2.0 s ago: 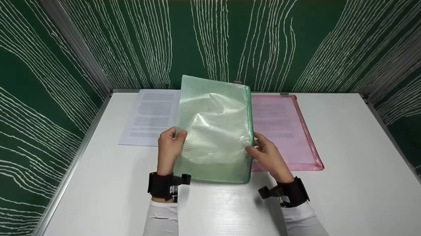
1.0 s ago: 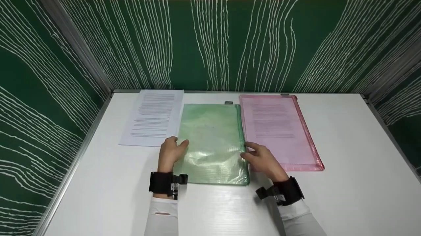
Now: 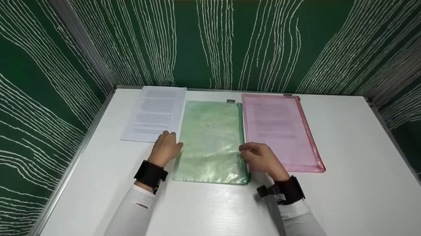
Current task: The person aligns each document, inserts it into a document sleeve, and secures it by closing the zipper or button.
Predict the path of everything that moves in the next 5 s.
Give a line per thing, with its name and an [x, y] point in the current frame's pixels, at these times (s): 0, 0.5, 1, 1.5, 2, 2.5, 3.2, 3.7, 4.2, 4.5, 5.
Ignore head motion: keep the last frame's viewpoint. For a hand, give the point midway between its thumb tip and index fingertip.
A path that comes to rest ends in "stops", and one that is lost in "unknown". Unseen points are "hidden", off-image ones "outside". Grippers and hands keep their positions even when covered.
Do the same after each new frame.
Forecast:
white printed document: [157, 113] [157, 113] [155, 113] [157, 118] [156, 120] [164, 129] [177, 134] [200, 131] [228, 135] [234, 134] [236, 134]
left hand: [187, 138] [179, 133] [178, 135] [179, 134] [176, 135] [186, 134] [205, 142] [211, 147] [212, 151] [214, 149] [221, 139]
right hand: [249, 149] [222, 145] [206, 141] [197, 143] [196, 141] [198, 133] [212, 139] [230, 138] [258, 139] [270, 137] [277, 134]

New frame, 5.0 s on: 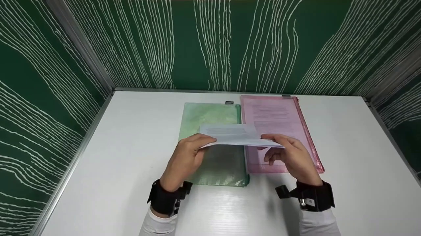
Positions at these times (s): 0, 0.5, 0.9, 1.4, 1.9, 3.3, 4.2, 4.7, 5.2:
white printed document: [234, 136] [236, 136] [237, 138] [237, 138] [228, 129] [248, 146] [257, 121] [260, 121] [264, 123]
left hand: [219, 142] [221, 139] [226, 142] [241, 145] [263, 159] [224, 134] [226, 134] stops
right hand: [275, 136] [277, 139] [275, 139] [257, 144] [255, 147] [288, 133] [285, 132] [287, 133] [292, 136]

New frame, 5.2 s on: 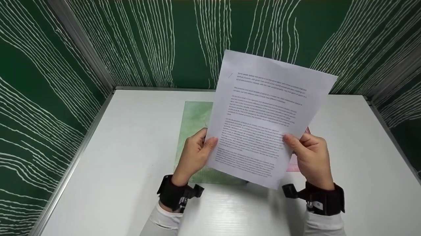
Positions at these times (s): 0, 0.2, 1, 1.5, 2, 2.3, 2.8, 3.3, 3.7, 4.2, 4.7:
green zippered document sleeve: [210, 141] [210, 141] [210, 141] [210, 141] [210, 141] [204, 140] [199, 135] [198, 130] stops
white printed document: [264, 122] [264, 121] [287, 113] [300, 108] [301, 109] [300, 109] [300, 109] [300, 113] [295, 124] [287, 140] [274, 148]
left hand: [227, 135] [223, 135] [231, 143] [249, 171] [252, 172] [242, 175] [226, 171] [210, 153] [202, 147] [201, 145] [206, 147]
right hand: [292, 135] [294, 134] [315, 128] [326, 126] [327, 124] [328, 124] [327, 125] [328, 124] [331, 125] [325, 132] [309, 137]

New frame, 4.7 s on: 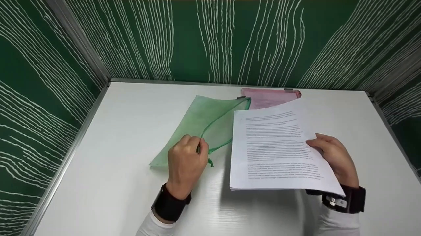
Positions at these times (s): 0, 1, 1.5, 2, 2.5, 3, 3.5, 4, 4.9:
green zippered document sleeve: [202, 130] [207, 136] [209, 136] [210, 136] [210, 136] [210, 134] [212, 135] [210, 134] [215, 137]
white printed document: [276, 147] [274, 146] [271, 142] [268, 138] [269, 137] [266, 135] [264, 137] [258, 137] [250, 138]
left hand: [208, 147] [214, 153] [218, 154] [218, 158] [228, 157] [226, 158] [229, 158] [229, 161] [228, 161]
right hand: [313, 137] [306, 138] [305, 136] [304, 134] [305, 134] [303, 133] [302, 132] [295, 131] [287, 133]

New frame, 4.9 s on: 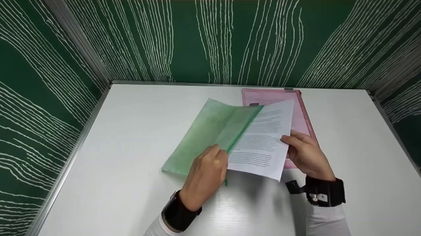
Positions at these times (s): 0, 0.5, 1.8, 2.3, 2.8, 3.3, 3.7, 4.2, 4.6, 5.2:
green zippered document sleeve: [214, 137] [213, 137] [214, 137] [215, 138] [220, 139] [219, 139] [220, 140] [218, 140] [221, 141] [223, 141]
white printed document: [250, 138] [244, 137] [236, 137] [229, 137] [225, 138] [223, 138] [222, 139] [220, 139] [223, 140] [224, 140]
left hand: [228, 161] [228, 160] [231, 161] [233, 162] [237, 163] [237, 163] [238, 163] [238, 164] [237, 161] [237, 155]
right hand: [287, 132] [282, 136] [273, 139] [267, 143] [264, 145] [262, 143] [261, 146] [258, 146] [259, 145] [255, 153]

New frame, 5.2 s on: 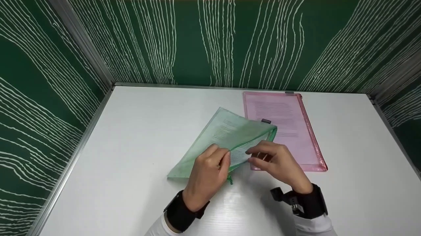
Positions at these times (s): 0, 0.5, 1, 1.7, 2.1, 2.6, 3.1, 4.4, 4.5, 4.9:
right hand: [256, 156] [243, 167] [247, 160] [247, 156] [251, 158] [250, 163] [249, 165] [257, 158] stops

